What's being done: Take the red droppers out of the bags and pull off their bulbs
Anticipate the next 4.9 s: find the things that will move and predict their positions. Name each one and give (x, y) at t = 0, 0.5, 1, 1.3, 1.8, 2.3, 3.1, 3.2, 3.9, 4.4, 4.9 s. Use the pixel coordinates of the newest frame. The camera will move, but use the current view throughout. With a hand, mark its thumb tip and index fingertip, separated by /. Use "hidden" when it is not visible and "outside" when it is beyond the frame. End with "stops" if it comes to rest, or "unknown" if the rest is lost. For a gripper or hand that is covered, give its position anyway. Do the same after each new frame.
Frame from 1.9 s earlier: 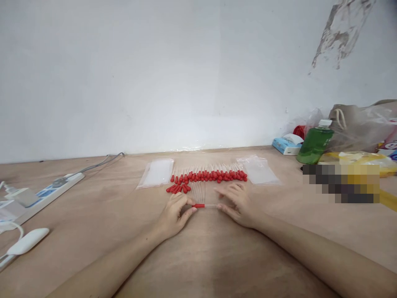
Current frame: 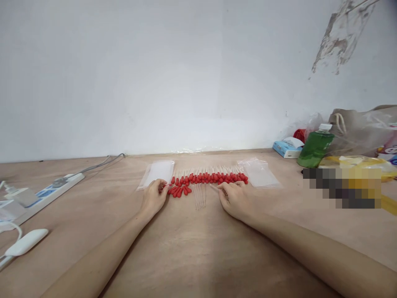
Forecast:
clear glass dropper tube: (215, 188) (208, 194) hidden hidden hidden hidden hidden hidden hidden hidden hidden
red rubber bulb: (173, 180) (173, 180) (173, 180) (181, 187) (204, 206) (207, 214) (158, 175) (157, 176) (167, 182) (170, 184) hidden
clear glass dropper tube: hidden hidden hidden (176, 165) (215, 207) (216, 214) (221, 189) (218, 186) (209, 198) hidden hidden
left hand: (168, 185)/(168, 185) (168, 181)/(166, 181) (175, 177)/(169, 178) (172, 174)/(169, 175) (202, 208)/(205, 204) (205, 214)/(204, 218) (158, 178)/(157, 173) (157, 179)/(155, 174) (165, 182)/(164, 183) (172, 178)/(169, 180) (179, 180)/(175, 180)
right hand: (221, 189)/(219, 192) (203, 201)/(208, 196) (210, 193)/(206, 181) (212, 192)/(209, 180) (218, 211)/(213, 202) (219, 216)/(217, 218) (230, 195)/(225, 195) (226, 195)/(221, 195) (204, 209)/(206, 193) (206, 213)/(206, 186) (209, 207)/(207, 186)

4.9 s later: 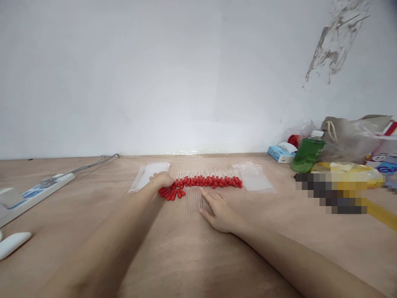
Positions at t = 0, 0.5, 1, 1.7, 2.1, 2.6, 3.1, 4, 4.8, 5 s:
red rubber bulb: (172, 181) (173, 178) (197, 209) (177, 206) (157, 183) (162, 189) hidden hidden hidden hidden
clear glass dropper tube: hidden (184, 170) (207, 209) (211, 206) (213, 195) (206, 193) (204, 200) hidden hidden hidden
clear glass dropper tube: hidden hidden hidden hidden hidden hidden hidden (177, 171) (203, 210) (203, 213)
left hand: (173, 182)/(169, 183) (174, 179)/(174, 181) (195, 210)/(198, 207) (176, 207)/(180, 208) (156, 185)/(156, 178) (162, 189)/(161, 186) (174, 180)/(170, 181) (177, 176)/(174, 181) (195, 212)/(195, 208) (195, 215)/(195, 212)
right hand: (202, 211)/(200, 189) (201, 213)/(209, 181) (208, 214)/(202, 207) (217, 208)/(215, 213) (220, 201)/(214, 197) (208, 192)/(207, 193) (206, 199)/(208, 203) (205, 209)/(205, 200) (206, 214)/(202, 207) (207, 214)/(204, 215)

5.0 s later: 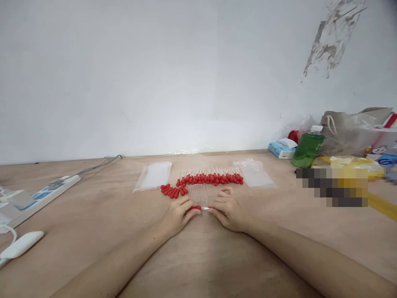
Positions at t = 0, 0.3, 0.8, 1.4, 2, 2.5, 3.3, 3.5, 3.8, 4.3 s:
red rubber bulb: (197, 208) (192, 212) (167, 182) (165, 188) hidden hidden hidden hidden hidden hidden
clear glass dropper tube: (207, 209) (207, 212) (217, 190) (209, 193) hidden hidden hidden hidden hidden hidden
red rubber bulb: hidden hidden hidden hidden hidden hidden (198, 213) (199, 216) (195, 213) (166, 182)
clear glass dropper tube: hidden hidden hidden hidden hidden (180, 160) (208, 214) (208, 216) (211, 215) (218, 189)
left hand: (198, 211)/(198, 208) (190, 212)/(189, 214) (167, 187)/(169, 180) (170, 186)/(170, 184) (181, 181)/(177, 183) (180, 170)/(178, 174) (198, 216)/(200, 213) (197, 219)/(200, 217) (191, 216)/(194, 215) (165, 186)/(167, 179)
right hand: (210, 210)/(208, 211) (216, 210)/(215, 213) (224, 194)/(220, 191) (211, 193)/(211, 193) (214, 193)/(209, 189) (214, 189)/(209, 185) (212, 214)/(213, 217) (213, 217)/(215, 221) (221, 213)/(221, 216) (225, 194)/(220, 193)

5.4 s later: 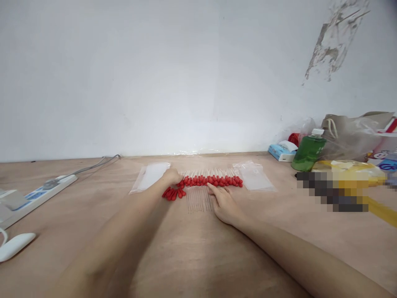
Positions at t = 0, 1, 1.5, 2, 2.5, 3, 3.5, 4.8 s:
red rubber bulb: hidden (183, 200) (196, 216) (181, 201) (165, 184) hidden hidden hidden
clear glass dropper tube: hidden (197, 196) (206, 216) (214, 195) (213, 193) (209, 198) hidden hidden
clear glass dropper tube: hidden hidden hidden hidden hidden hidden (183, 171) (207, 220)
left hand: (183, 179)/(179, 182) (187, 199)/(187, 200) (199, 219)/(197, 217) (177, 201)/(181, 199) (165, 186)/(164, 187) (175, 177)/(175, 179) (183, 174)/(180, 175) (195, 219)/(196, 223)
right hand: (214, 197)/(207, 185) (218, 194)/(217, 182) (209, 218)/(205, 217) (223, 198)/(216, 197) (217, 196)/(215, 198) (211, 201)/(209, 188) (213, 213)/(209, 189) (212, 221)/(209, 222)

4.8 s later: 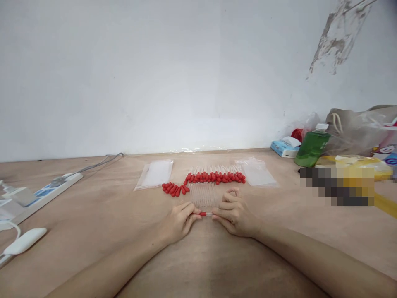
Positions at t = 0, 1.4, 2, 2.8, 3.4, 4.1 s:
red rubber bulb: (202, 214) (171, 190) hidden hidden hidden hidden
clear glass dropper tube: (211, 214) (215, 194) hidden hidden hidden hidden
red rubber bulb: hidden hidden (188, 175) (194, 192) (204, 205) (207, 212)
clear glass dropper tube: hidden hidden hidden (210, 191) (215, 205) (215, 212)
left hand: (198, 214)/(200, 217) (179, 192)/(179, 188) (189, 179)/(194, 175) (189, 196)/(191, 194) (205, 210)/(208, 201) (204, 213)/(203, 216)
right hand: (215, 216)/(213, 217) (212, 203)/(213, 192) (214, 204)/(213, 186) (216, 203)/(220, 176) (216, 207)/(212, 204) (220, 212)/(218, 213)

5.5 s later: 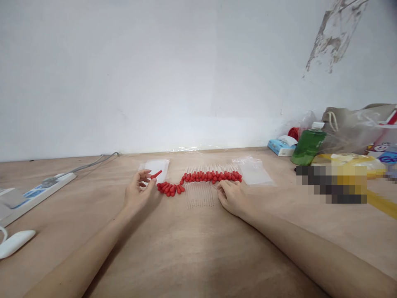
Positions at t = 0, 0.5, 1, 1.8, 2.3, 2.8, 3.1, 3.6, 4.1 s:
red rubber bulb: (156, 175) (164, 180) hidden hidden hidden hidden hidden hidden hidden
clear glass dropper tube: (216, 186) (212, 194) hidden hidden hidden hidden hidden hidden hidden
red rubber bulb: hidden hidden hidden hidden hidden hidden (194, 197) (201, 206) (183, 195)
clear glass dropper tube: hidden hidden hidden hidden hidden (186, 156) (210, 195) (211, 207) (220, 186)
left hand: (155, 179)/(151, 170) (164, 183)/(162, 182) (171, 179)/(170, 179) (188, 174)/(183, 177) (188, 173)/(185, 174) (181, 164)/(179, 168) (196, 200)/(197, 197) (201, 209)/(199, 209) (182, 197)/(186, 194)
right hand: (222, 190)/(219, 192) (209, 197)/(214, 192) (208, 204)/(211, 192) (213, 208)/(211, 184) (214, 208)/(211, 187) (216, 202)/(214, 183) (214, 205)/(213, 183) (217, 206)/(215, 209) (229, 191)/(223, 188)

